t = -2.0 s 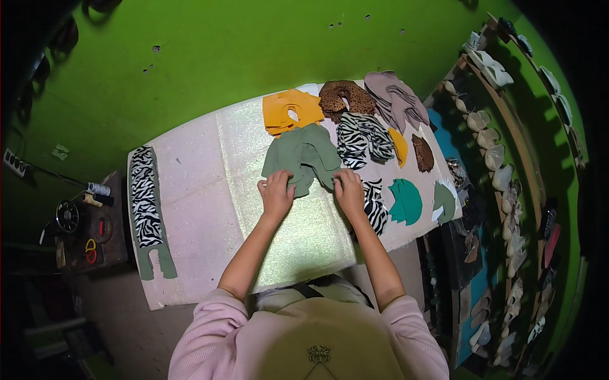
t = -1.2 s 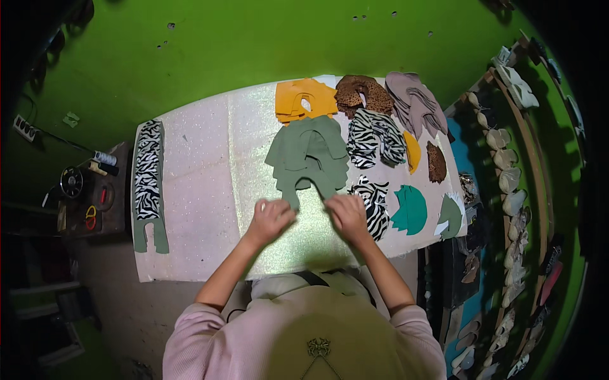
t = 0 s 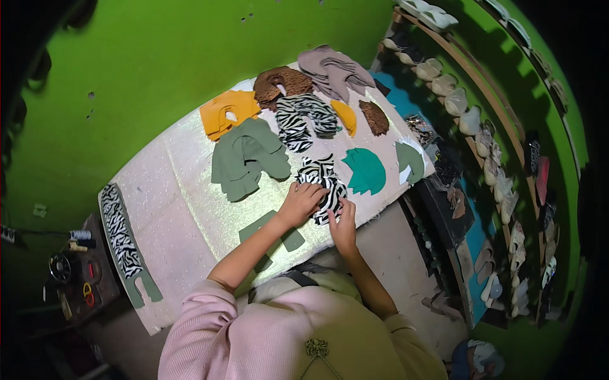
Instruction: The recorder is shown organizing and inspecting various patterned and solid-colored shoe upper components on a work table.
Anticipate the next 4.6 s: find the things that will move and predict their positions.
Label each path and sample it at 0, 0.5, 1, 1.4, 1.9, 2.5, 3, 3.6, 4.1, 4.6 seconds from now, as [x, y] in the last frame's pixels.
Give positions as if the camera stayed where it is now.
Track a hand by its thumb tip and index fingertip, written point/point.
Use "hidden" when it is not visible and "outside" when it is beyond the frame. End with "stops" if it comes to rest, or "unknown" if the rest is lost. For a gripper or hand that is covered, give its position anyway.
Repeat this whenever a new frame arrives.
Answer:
green U-shaped shoe upper piece: [261, 225] [261, 225] [261, 225] [261, 225] [261, 225] [258, 228] [257, 228] [260, 236] [234, 233] [241, 229]
zebra-print toe cap piece: [330, 204] [333, 203] [296, 211] [247, 221] [240, 222] [243, 222] [243, 222] [241, 223] [235, 225] [240, 220]
left hand: [317, 208]/[328, 190] [320, 202]/[331, 192] [292, 209]/[292, 204] [251, 224]/[251, 218] [249, 234]/[245, 223] [274, 246]/[267, 233] [275, 244]/[267, 233] [272, 240]/[267, 229] stops
right hand: [329, 211]/[340, 198] [324, 209]/[331, 206] [305, 212]/[309, 209] [267, 210]/[265, 207] [262, 208]/[260, 205] [263, 210]/[262, 207] [263, 209]/[261, 207] [262, 210]/[259, 207] [261, 228]/[250, 211] [280, 224]/[277, 200]

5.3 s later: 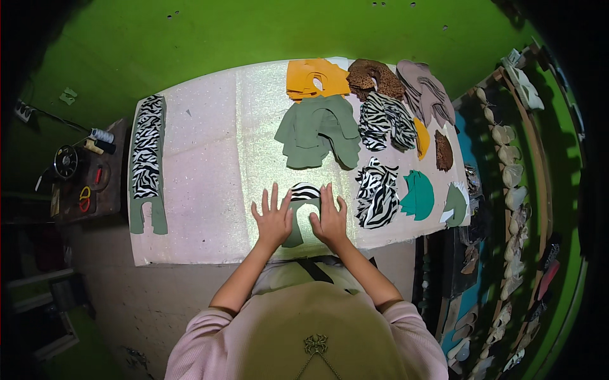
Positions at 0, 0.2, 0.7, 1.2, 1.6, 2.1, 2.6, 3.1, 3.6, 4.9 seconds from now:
green U-shaped shoe upper piece: [308, 202] [308, 202] [308, 202] [308, 202] [308, 202] [308, 202] [308, 202] [306, 204] [300, 204] [129, 228]
zebra-print toe cap piece: [304, 192] [304, 192] [304, 192] [304, 192] [304, 192] [304, 192] [304, 192] [303, 193] [300, 192] [138, 215]
left hand: [290, 211]/[288, 191] [288, 213]/[284, 191] [306, 210]/[314, 195] [306, 210]/[314, 196] [300, 216]/[305, 194] [283, 224]/[297, 204] [280, 248]/[291, 228] [277, 201]/[271, 194] [284, 203]/[281, 199] [146, 218]/[148, 215]
right hand: [309, 213]/[324, 188] [308, 214]/[321, 188] [320, 223]/[321, 196] [335, 253]/[326, 232] [305, 210]/[311, 183] [304, 209]/[302, 189] [304, 210]/[297, 193] [326, 199]/[335, 183] [321, 197]/[320, 192] [168, 213]/[171, 206]

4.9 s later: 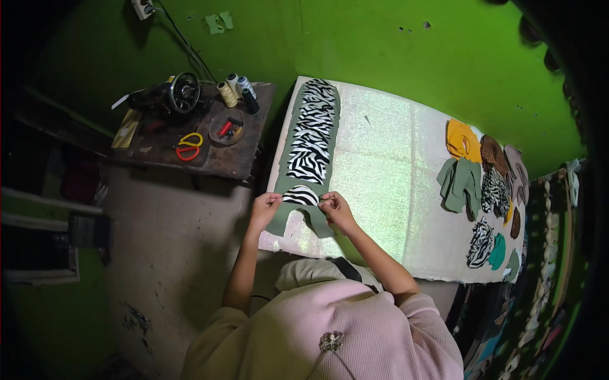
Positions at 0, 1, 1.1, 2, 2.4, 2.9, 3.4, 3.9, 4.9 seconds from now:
green U-shaped shoe upper piece: [301, 208] [303, 191] stops
zebra-print toe cap piece: [301, 196] [303, 180] stops
left hand: [280, 199]/[281, 196] [286, 182]/[284, 178] [286, 185]/[282, 180] [273, 211]/[271, 203] [283, 211]/[280, 203] [360, 209]/[358, 207] [425, 214]/[421, 213] [447, 202]/[448, 192] [446, 202]/[453, 198]
right hand: [319, 204]/[322, 198] [319, 192]/[317, 188] [318, 196]/[317, 188] [320, 228]/[317, 210] [325, 228]/[322, 212] [379, 217]/[377, 217] [444, 222]/[442, 221] [469, 210]/[469, 205] [478, 211]/[481, 207]

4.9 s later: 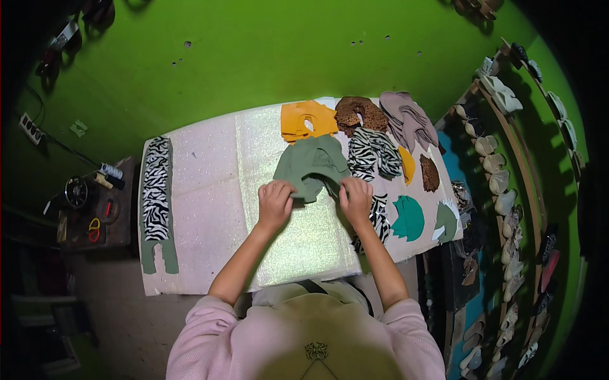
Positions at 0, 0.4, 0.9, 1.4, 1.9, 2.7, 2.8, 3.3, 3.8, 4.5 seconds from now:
green U-shaped shoe upper piece: [314, 168] [303, 228] stops
left hand: [289, 199]/[292, 191] [284, 264]/[287, 260] [297, 265]/[299, 258] [348, 251]/[357, 242] [357, 244]/[377, 223] [359, 243]/[378, 220] [360, 243]/[379, 220] [360, 242]/[379, 218] [357, 242]/[377, 217] [341, 247]/[349, 232]
right hand: [343, 188]/[343, 182] [324, 264]/[320, 258] [325, 261]/[323, 256] [363, 248]/[365, 243] [366, 243]/[380, 233] [366, 243]/[379, 235] [370, 242]/[378, 236] [370, 242]/[372, 240] [364, 247]/[366, 245] [372, 241]/[372, 237]

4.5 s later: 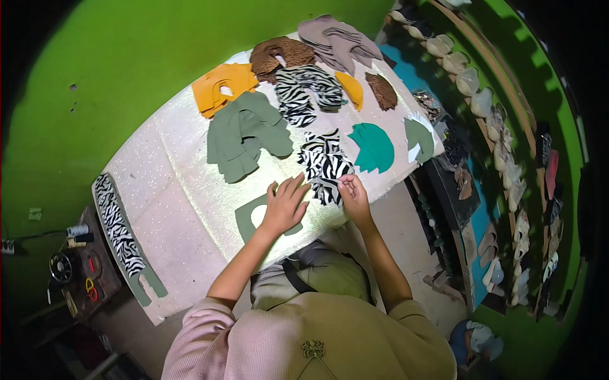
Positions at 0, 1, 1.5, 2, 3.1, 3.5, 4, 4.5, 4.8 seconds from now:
zebra-print toe cap piece: [335, 171] [253, 197] [254, 198] [255, 196] [256, 197] [252, 200] [254, 197] stops
left hand: [306, 204]/[308, 185] [288, 223]/[280, 207] [287, 223]/[279, 209] [287, 224]/[276, 207] [285, 222]/[275, 206] [284, 223]/[275, 205] [283, 223]/[273, 205] [274, 220]/[258, 198] [263, 223]/[251, 202]
right hand: [338, 185]/[337, 181] [252, 191]/[250, 190] [253, 192]/[250, 190] [252, 190]/[249, 188] [252, 190]/[249, 189] [250, 193]/[247, 190] [276, 204]/[263, 187] [265, 218]/[256, 192] [274, 210]/[266, 187]

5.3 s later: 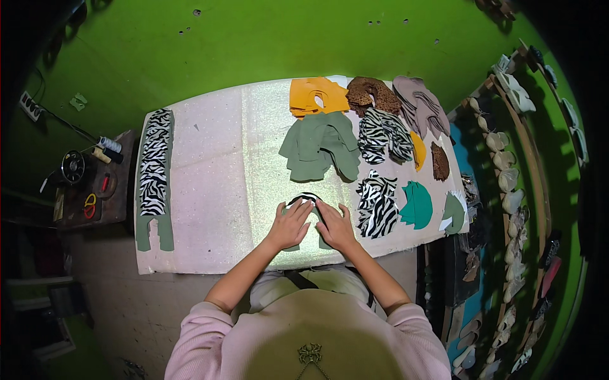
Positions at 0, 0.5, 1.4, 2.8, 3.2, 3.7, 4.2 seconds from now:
left hand: [307, 224]/[311, 204] [309, 221]/[315, 205] [305, 225]/[311, 208] [280, 254]/[295, 234] [274, 257]/[286, 240] [282, 211]/[278, 196] [289, 213]/[282, 198]
right hand: [317, 224]/[319, 200] [321, 231]/[321, 208] [308, 225]/[309, 201] [304, 222]/[298, 206] [305, 221]/[300, 205] [334, 206]/[335, 194] [326, 208]/[327, 199]

